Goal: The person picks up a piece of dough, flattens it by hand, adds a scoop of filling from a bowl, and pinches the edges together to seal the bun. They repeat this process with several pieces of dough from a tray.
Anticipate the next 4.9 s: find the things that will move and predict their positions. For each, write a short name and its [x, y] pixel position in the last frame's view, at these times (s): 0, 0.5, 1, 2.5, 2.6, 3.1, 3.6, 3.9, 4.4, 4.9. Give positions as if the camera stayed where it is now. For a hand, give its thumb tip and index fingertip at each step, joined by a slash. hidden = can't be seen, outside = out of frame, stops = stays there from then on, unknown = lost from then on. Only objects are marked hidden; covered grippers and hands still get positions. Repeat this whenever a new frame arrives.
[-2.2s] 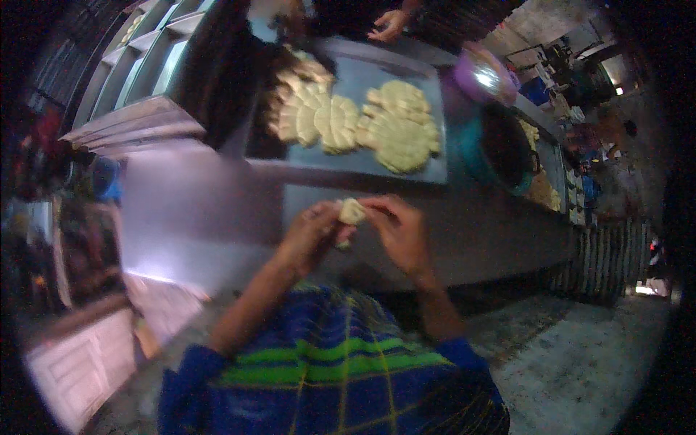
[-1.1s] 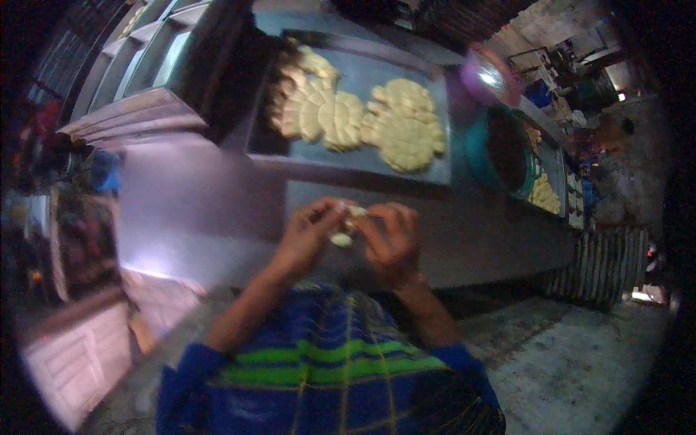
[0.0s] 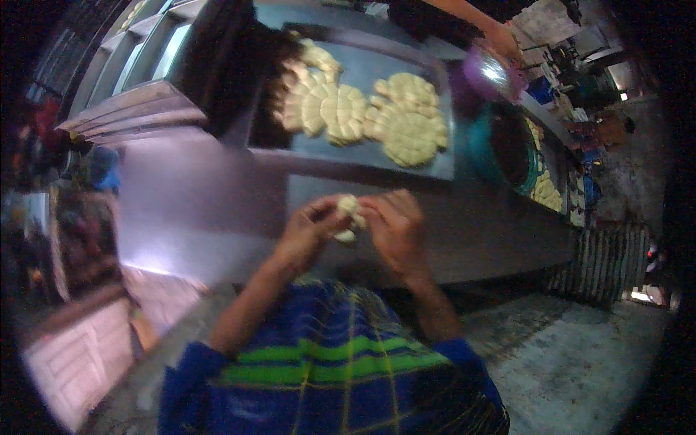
small pale dough piece: [347, 204] [345, 207] [340, 205] [350, 221] [351, 221] [348, 214] [354, 212] [351, 213] [351, 219] [354, 218]
left hand: [344, 213]/[349, 203] [339, 211]/[346, 199] [334, 200]/[342, 202] [345, 217]/[351, 212] [346, 217]/[351, 211] [334, 206]/[342, 208] [339, 207]/[347, 203] [339, 209]/[344, 205] [343, 221]/[345, 212] [340, 217]/[342, 217]
right hand: [361, 211]/[365, 201] [356, 211]/[360, 204] [356, 227]/[352, 208] [361, 221]/[364, 214] [360, 219]/[363, 213] [354, 222]/[355, 208] [358, 223]/[364, 206] [355, 226]/[359, 210] [357, 222]/[358, 212] [356, 218]/[355, 214]

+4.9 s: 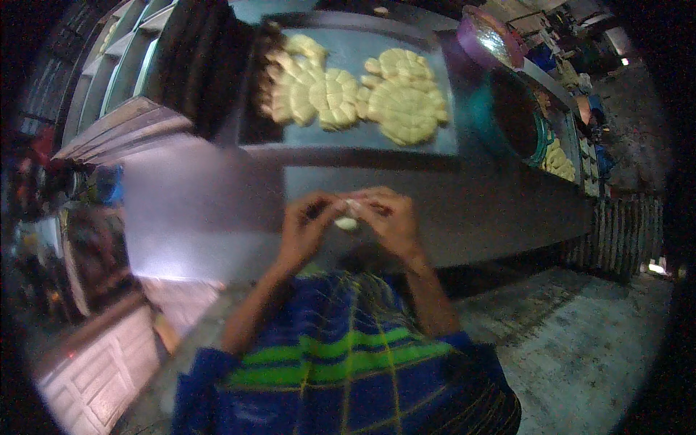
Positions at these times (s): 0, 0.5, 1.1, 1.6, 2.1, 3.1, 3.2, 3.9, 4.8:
small pale dough piece: [351, 207] [347, 213] [371, 218] [366, 212] stops
small pale dough piece: hidden hidden hidden hidden hidden [268, 113] [270, 113] hidden [499, 139]
left hand: [339, 206]/[340, 206] [346, 216]/[335, 184] [317, 206]/[311, 178] [284, 205]/[281, 191] [282, 198]/[281, 186] [255, 194]/[252, 186] [255, 193]/[253, 184] [412, 208]/[409, 196] [277, 195]/[280, 192]
right hand: [354, 207]/[353, 202] [354, 213]/[352, 200] [377, 224]/[377, 215] [370, 222]/[373, 204] [371, 165]/[366, 154] [271, 114]/[274, 107] [274, 112]/[278, 106] [359, 223]/[349, 198] [498, 139]/[492, 135]

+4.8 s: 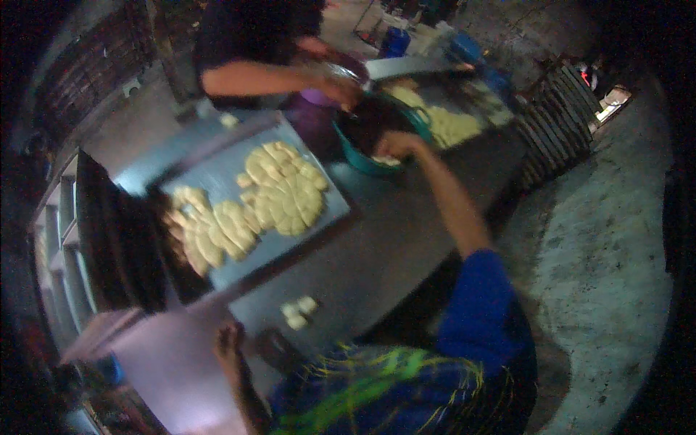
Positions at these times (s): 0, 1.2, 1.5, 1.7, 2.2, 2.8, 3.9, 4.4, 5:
small pale dough piece: [386, 159] [270, 296] [269, 307] [283, 319] [258, 312] [258, 309] [273, 316] [290, 317] [308, 317]
left hand: [234, 330]/[235, 325] [264, 297]/[273, 291] [285, 308]/[278, 299] [285, 318]/[285, 307] [264, 307]/[268, 297] [264, 305]/[267, 292] [283, 310]/[286, 305] [302, 312]/[284, 286] [226, 319]/[217, 306]
right hand: [385, 159]/[378, 160] [302, 297]/[290, 283] [308, 305]/[292, 298] [307, 308]/[292, 299] [286, 316]/[268, 306] [278, 304]/[274, 290] [287, 303]/[288, 299] [305, 303]/[303, 289] [325, 317]/[317, 310]

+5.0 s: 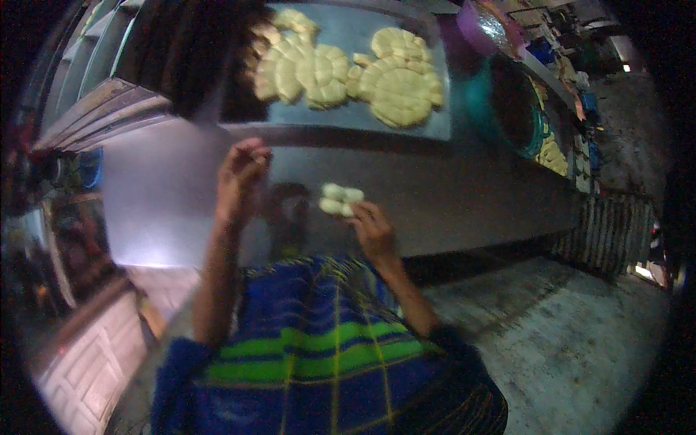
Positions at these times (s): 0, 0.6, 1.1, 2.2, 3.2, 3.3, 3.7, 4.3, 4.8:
small pale dough piece: hidden hidden [257, 93] [409, 173] [503, 110] [478, 120] [373, 166] [351, 181] [332, 178]
left hand: [258, 160]/[256, 141] [252, 91]/[249, 85] [260, 92]/[261, 89] [390, 163]/[403, 158] [295, 177]/[299, 177] [340, 172]/[354, 174] [345, 172]/[364, 170] [337, 186]/[336, 175] [317, 162]/[330, 161]
right hand: [356, 220]/[355, 208] [401, 197]/[403, 190] [372, 190]/[374, 181] [414, 178]/[406, 165] [501, 113]/[497, 97] [478, 127]/[477, 95] [385, 176]/[389, 138] [364, 196]/[360, 177] [342, 198]/[338, 171]

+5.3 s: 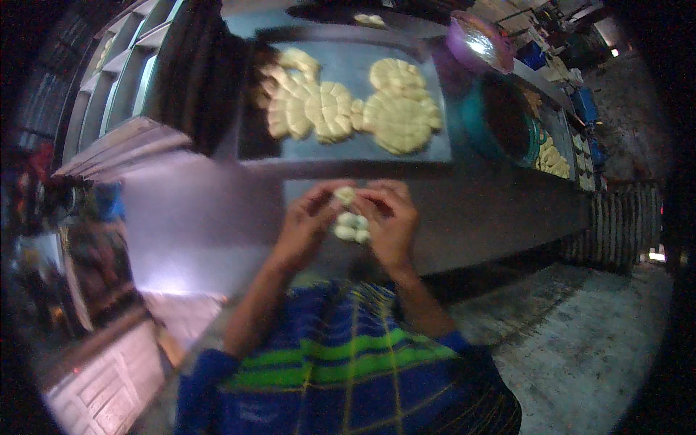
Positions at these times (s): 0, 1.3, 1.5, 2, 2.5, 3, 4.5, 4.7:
small pale dough piece: [345, 197] [366, 213] [374, 224] [379, 234] stops
small pale dough piece: hidden hidden hidden hidden [289, 123] [310, 152] [506, 137] [493, 139]
left hand: [343, 200]/[347, 186] [370, 214]/[366, 185] [379, 232]/[379, 186] [319, 195]/[314, 169] [301, 133]/[295, 129] [310, 160]/[311, 156] [288, 191]/[293, 191] [285, 197]/[290, 195]
right hand: [358, 200]/[361, 190] [378, 215]/[380, 206] [384, 224]/[388, 198] [386, 245]/[383, 234] [395, 224]/[398, 214] [342, 173]/[337, 164] [504, 140]/[499, 130] [495, 144]/[487, 135]

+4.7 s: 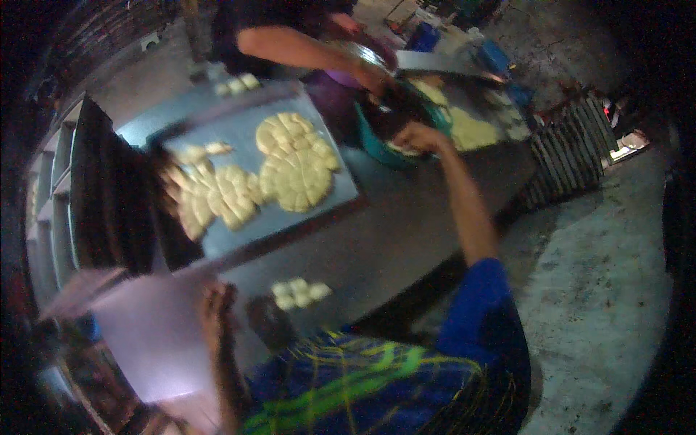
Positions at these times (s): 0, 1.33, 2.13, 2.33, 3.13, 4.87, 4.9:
small pale dough piece: [405, 147] [277, 271] [270, 289] [264, 285] [271, 290] [321, 276] [320, 276]
left hand: [224, 290]/[228, 286] [273, 279]/[264, 268] [254, 285]/[266, 274] [256, 287]/[261, 274] [257, 283]/[266, 275] [224, 269]/[217, 258] [222, 269]/[215, 259]
right hand: [408, 150]/[398, 146] [291, 290]/[279, 279] [275, 306]/[263, 286] [270, 302]/[264, 287] [287, 309]/[270, 300] [326, 278]/[322, 273] [327, 277]/[322, 273]

